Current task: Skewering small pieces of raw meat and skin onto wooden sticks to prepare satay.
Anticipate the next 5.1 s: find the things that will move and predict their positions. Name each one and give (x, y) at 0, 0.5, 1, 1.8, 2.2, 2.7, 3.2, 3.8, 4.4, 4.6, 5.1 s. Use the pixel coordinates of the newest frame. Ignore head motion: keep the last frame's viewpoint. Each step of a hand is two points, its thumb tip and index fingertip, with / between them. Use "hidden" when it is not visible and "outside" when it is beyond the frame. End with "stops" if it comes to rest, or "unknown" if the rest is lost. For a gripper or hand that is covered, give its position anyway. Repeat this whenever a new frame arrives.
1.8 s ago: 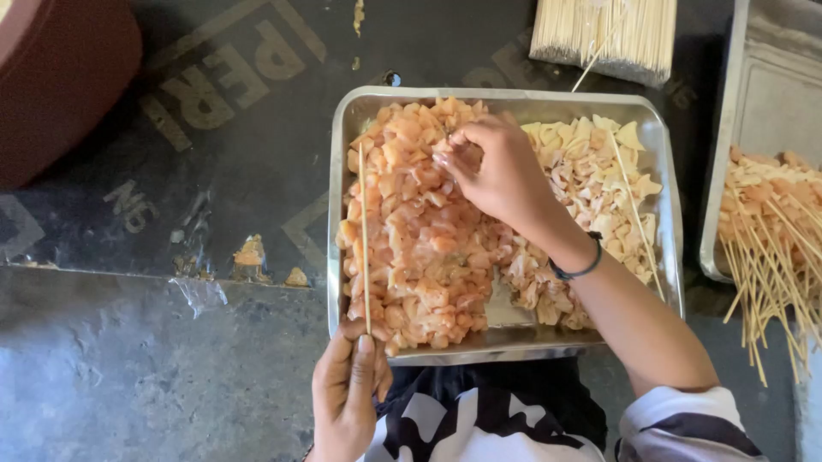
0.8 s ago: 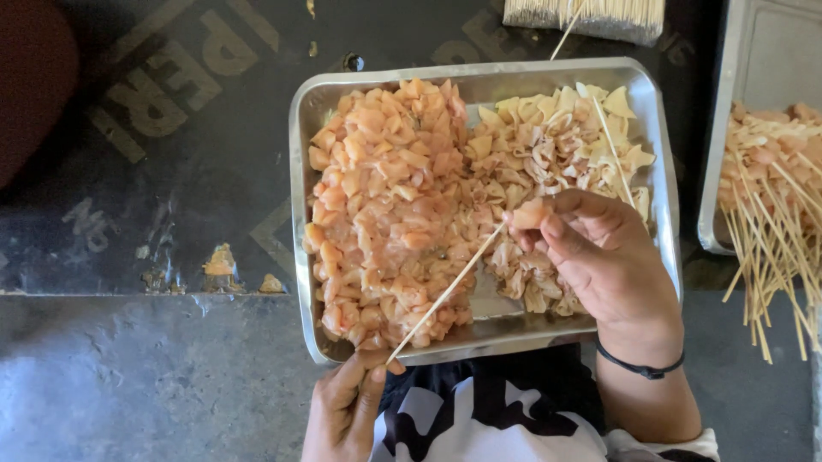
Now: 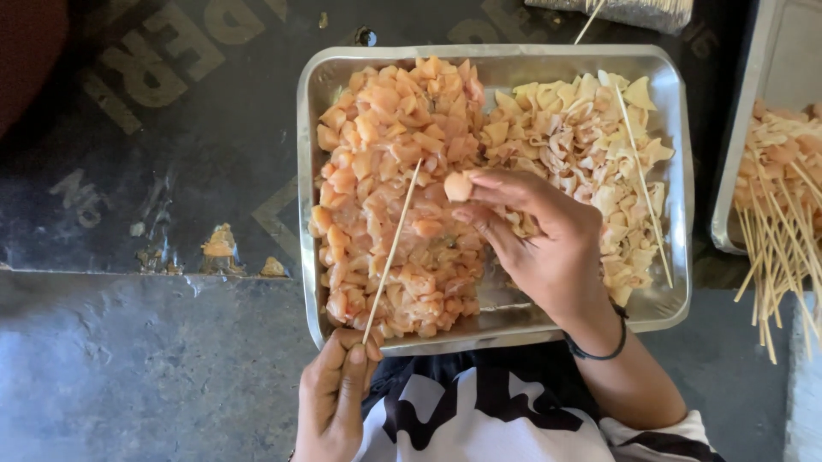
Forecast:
wooden skewer: (392, 254) (400, 256) (406, 263) (415, 266) (436, 281) (461, 300) stops
small piece of raw pink meat: (457, 187) hidden hidden hidden (521, 225) (544, 232) (541, 238) (563, 219) (550, 207) (546, 211) (534, 226)
left hand: (359, 350)/(375, 360) (362, 351)/(378, 360) (364, 353)/(379, 365) (369, 355)/(382, 368) (378, 358)/(387, 369) (389, 365)/(402, 368) (390, 366)/(398, 375) (394, 367)/(401, 378) (388, 370)/(396, 377) (387, 369)/(396, 377) (391, 366)/(402, 369)
right hand: (467, 207)/(474, 177) (474, 253)/(468, 237) (473, 265)/(469, 246) (464, 257)/(462, 242) (541, 231)/(515, 210) (554, 240)/(539, 224) (541, 247)/(542, 226) (568, 238)/(560, 199) (563, 234)/(545, 188) (551, 237)/(545, 198) (544, 239)/(536, 223)

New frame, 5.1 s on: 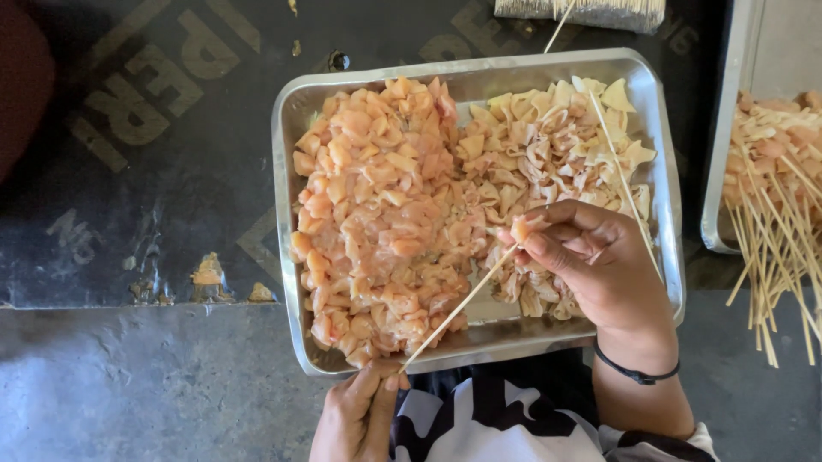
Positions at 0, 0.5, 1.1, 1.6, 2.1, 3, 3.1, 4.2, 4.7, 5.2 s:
wooden skewer: (459, 308) (462, 309) (450, 308) (465, 315) (466, 317) (472, 324) (470, 316) (476, 309) (486, 310) (486, 305)
small piece of raw pink meat: (521, 230) (526, 220) (528, 231) (538, 241) (537, 244) (526, 261) (522, 246) (521, 234) (518, 246) (517, 227)
left hand: (389, 375)/(401, 378) (392, 376)/(404, 378) (382, 377)/(392, 384) (393, 380)/(403, 383) (395, 382)/(405, 382) (405, 384)/(418, 380) (408, 382)/(421, 379) (421, 380)/(433, 381) (440, 382)/(455, 374) (444, 377)/(456, 386)
right hand: (532, 243)/(523, 226) (537, 233)/(523, 218) (546, 238)/(534, 204) (557, 237)/(541, 220) (560, 254)/(541, 216) (542, 265)/(531, 227) (558, 257)/(514, 227) (545, 247)/(517, 231) (540, 245)/(514, 249) (545, 242)/(510, 214)

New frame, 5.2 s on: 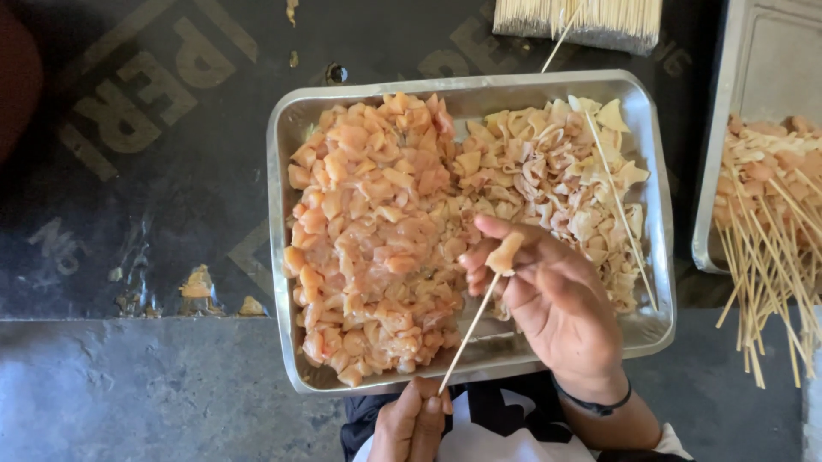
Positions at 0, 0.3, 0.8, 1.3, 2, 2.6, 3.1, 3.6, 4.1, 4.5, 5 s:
wooden skewer: (475, 321) (481, 324) (464, 311) (466, 303) (423, 289) (443, 289) (463, 310) (487, 337) (484, 342) (481, 335) (484, 346)
small piece of raw pink meat: (505, 254) (504, 273) (462, 310) (460, 312) (424, 297) (443, 299) (481, 276) (555, 295) (544, 297) stops
left hand: (433, 394)/(444, 403) (438, 398)/(446, 411) (425, 394)/(438, 401) (429, 391)/(438, 388) (416, 374)/(432, 373) (430, 374)/(446, 375) (436, 387)/(446, 397) (416, 401)/(426, 401) stops
right hand: (533, 271)/(498, 240) (524, 260)/(493, 267) (476, 303)/(445, 309) (467, 312)/(453, 305) (557, 222)/(579, 198) (474, 343)/(455, 301) (482, 286)/(478, 290) (577, 299)/(551, 288) (560, 305)/(541, 301) (581, 292)/(536, 289) (562, 320)/(542, 307)

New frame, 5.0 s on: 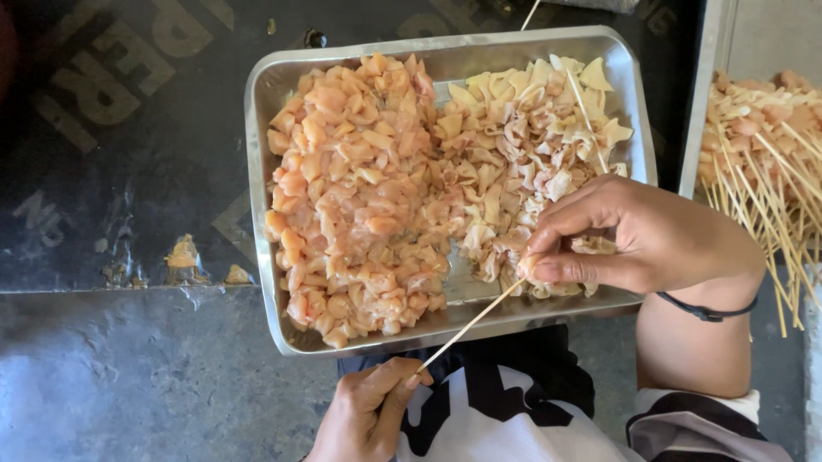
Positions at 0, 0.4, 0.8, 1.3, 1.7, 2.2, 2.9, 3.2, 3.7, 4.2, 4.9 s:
wooden skewer: (477, 320) (478, 323) (458, 301) (473, 309) (476, 314) (491, 315) (476, 305) (468, 298) (484, 311) (465, 287) (436, 295)
small piece of raw pink meat: (529, 268) (518, 276) (496, 249) (505, 250) (503, 261) (519, 250) (488, 262) (479, 252) (493, 269) (463, 289) (435, 296)
left hand: (411, 378)/(422, 376) (415, 379)/(426, 377) (406, 368)/(420, 372) (430, 371)/(441, 376) (444, 375)/(458, 386) (454, 384)/(465, 402) (447, 382)/(457, 402) (437, 377)/(445, 401) (451, 375)/(458, 398) (436, 366)/(447, 389) (413, 371)/(430, 371)
right hand: (548, 284)/(528, 272) (532, 289)/(513, 286) (514, 283)/(464, 212) (531, 251)/(488, 250) (515, 264)/(482, 285) (551, 232)/(480, 242) (552, 237)/(477, 209) (540, 249)/(486, 222) (512, 259)/(495, 268) (518, 246)/(442, 212) (545, 207)/(559, 193)

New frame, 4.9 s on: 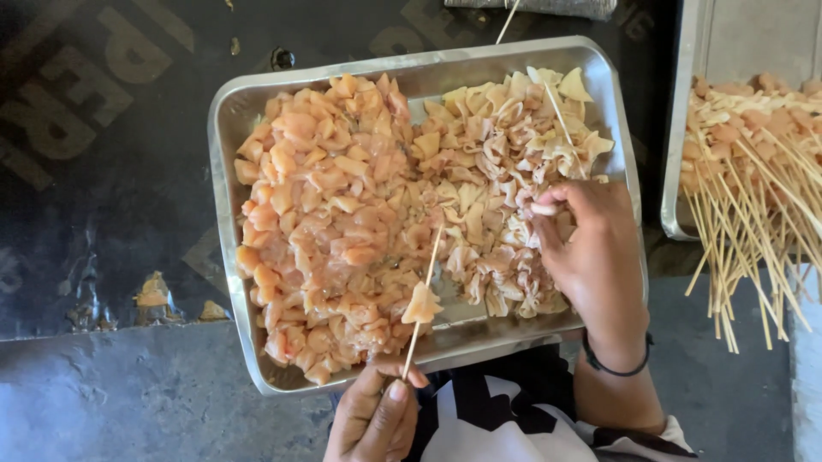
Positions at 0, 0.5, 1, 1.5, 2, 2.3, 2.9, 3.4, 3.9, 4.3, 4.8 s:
wooden skewer: (423, 304) (436, 312) (441, 321) (441, 324) (441, 322) (451, 323) (453, 324) (470, 346) (475, 353) stops
small piece of raw pink meat: (421, 305) (433, 316) (439, 323) (435, 331) (434, 331) (444, 332) (449, 332) (463, 352) (469, 356) stops
pale strip of raw skin: (545, 208) (558, 238) (505, 248) (493, 234) (488, 239) (486, 242) (482, 247) (525, 291) (532, 299) (535, 304) (530, 310)
left hand: (402, 385)/(419, 383) (406, 393)/(419, 394) (406, 395)/(420, 398) (401, 398)/(416, 405) (401, 395)/(415, 398) (407, 400)/(421, 399) (410, 397)/(424, 397) (404, 404)/(421, 397) (408, 408)/(425, 402) stops
right hand: (530, 211)/(544, 196) (577, 224)/(549, 233) (525, 260)/(509, 248) (489, 244)/(483, 211) (490, 256)/(465, 250) (474, 271)/(475, 260) (485, 268)/(478, 243) (536, 294)/(501, 278) (546, 307)/(511, 304) (550, 315)/(515, 310) (545, 323)/(511, 317)

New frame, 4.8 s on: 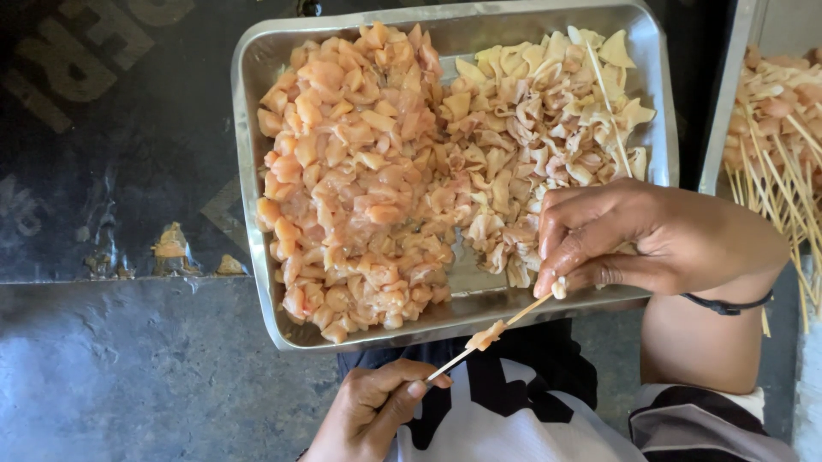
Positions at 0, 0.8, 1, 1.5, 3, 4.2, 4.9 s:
wooden skewer: (492, 335) (472, 317) (453, 306) (477, 305) (462, 305) (464, 297) (468, 298)
small piece of raw pink meat: (485, 336) (465, 322) (449, 308) (468, 311) (462, 303) stops
pale strip of raw skin: (559, 287) (520, 246) (492, 228) (532, 229) (519, 241) (505, 235) (505, 245)
left hand: (421, 382)/(437, 384) (415, 377)/(436, 382) (406, 366)/(426, 358) (415, 367)/(435, 362) (414, 370)/(436, 371) (416, 362)/(433, 354) (419, 365)/(438, 356)
right hand: (573, 303)/(538, 294) (571, 279)/(489, 227) (559, 218)/(531, 220) (564, 221)/(518, 228) (508, 245)/(519, 221) (528, 237)/(506, 231) (507, 252)/(490, 243)

